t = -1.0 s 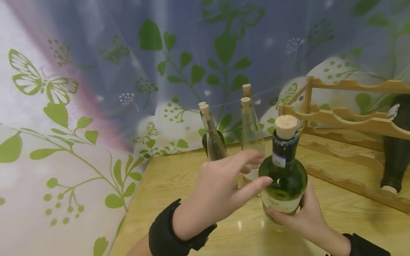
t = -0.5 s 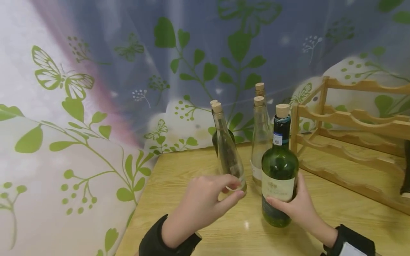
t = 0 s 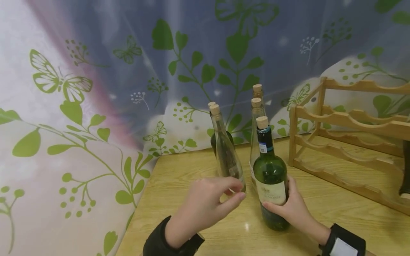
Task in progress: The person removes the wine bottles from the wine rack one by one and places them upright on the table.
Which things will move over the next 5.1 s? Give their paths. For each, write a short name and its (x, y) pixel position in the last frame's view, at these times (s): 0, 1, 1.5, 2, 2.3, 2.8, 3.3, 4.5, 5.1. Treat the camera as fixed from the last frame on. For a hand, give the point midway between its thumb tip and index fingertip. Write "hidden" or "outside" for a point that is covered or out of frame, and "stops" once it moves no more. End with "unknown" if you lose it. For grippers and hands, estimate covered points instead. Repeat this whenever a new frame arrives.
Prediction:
dark tapered wine bottle: (407, 160) (407, 160) (407, 160) (407, 160) (407, 160) (407, 160) outside outside hidden
left hand: (243, 190) (253, 198) (295, 200) (353, 193) (379, 181) (408, 172) outside (398, 228) (394, 249)
right hand: (268, 184) (270, 187) (303, 182) (350, 181) (404, 177) outside outside outside (404, 217)

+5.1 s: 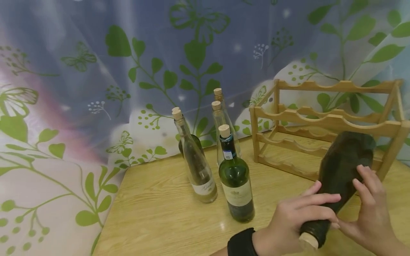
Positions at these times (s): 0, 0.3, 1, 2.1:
dark tapered wine bottle: (340, 181) (327, 214) (280, 207) (192, 185)
left hand: (331, 222) (329, 237) (269, 206) (182, 203)

